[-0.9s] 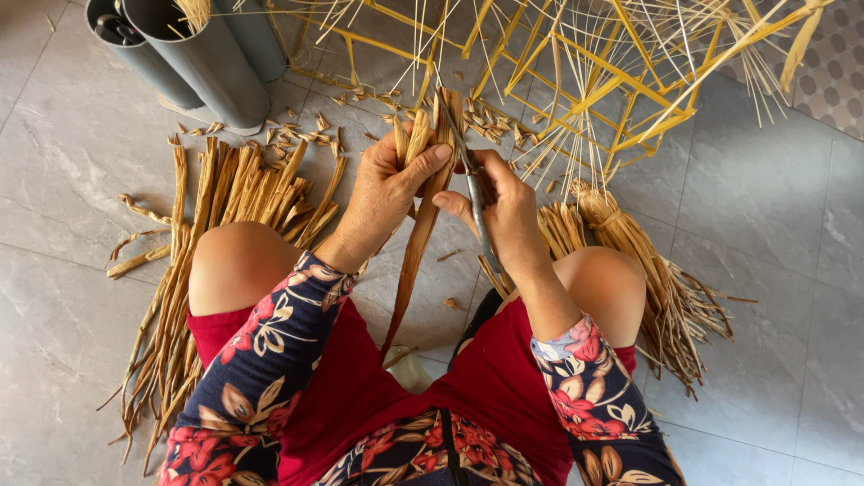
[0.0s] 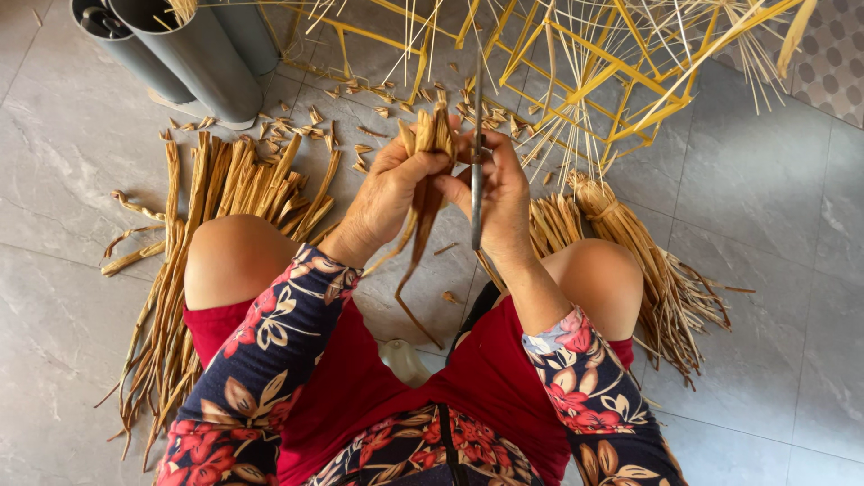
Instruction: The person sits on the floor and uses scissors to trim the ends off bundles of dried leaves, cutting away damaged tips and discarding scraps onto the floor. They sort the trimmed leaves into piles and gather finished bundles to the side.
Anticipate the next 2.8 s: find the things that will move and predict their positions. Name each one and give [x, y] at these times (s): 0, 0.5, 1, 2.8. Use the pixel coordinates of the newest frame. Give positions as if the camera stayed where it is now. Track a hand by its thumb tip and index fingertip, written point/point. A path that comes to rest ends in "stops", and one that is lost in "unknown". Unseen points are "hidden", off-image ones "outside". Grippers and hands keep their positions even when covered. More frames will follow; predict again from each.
metal scissors: [477, 159] [538, 140] hidden hidden
small bunch of long dried leaves: [428, 169] [484, 149] hidden hidden
left hand: [436, 152]/[453, 120] [474, 212]/[467, 148] [431, 223]/[436, 185] [171, 189]/[171, 197]
right hand: [434, 177]/[460, 136] [492, 145]/[517, 107] unknown

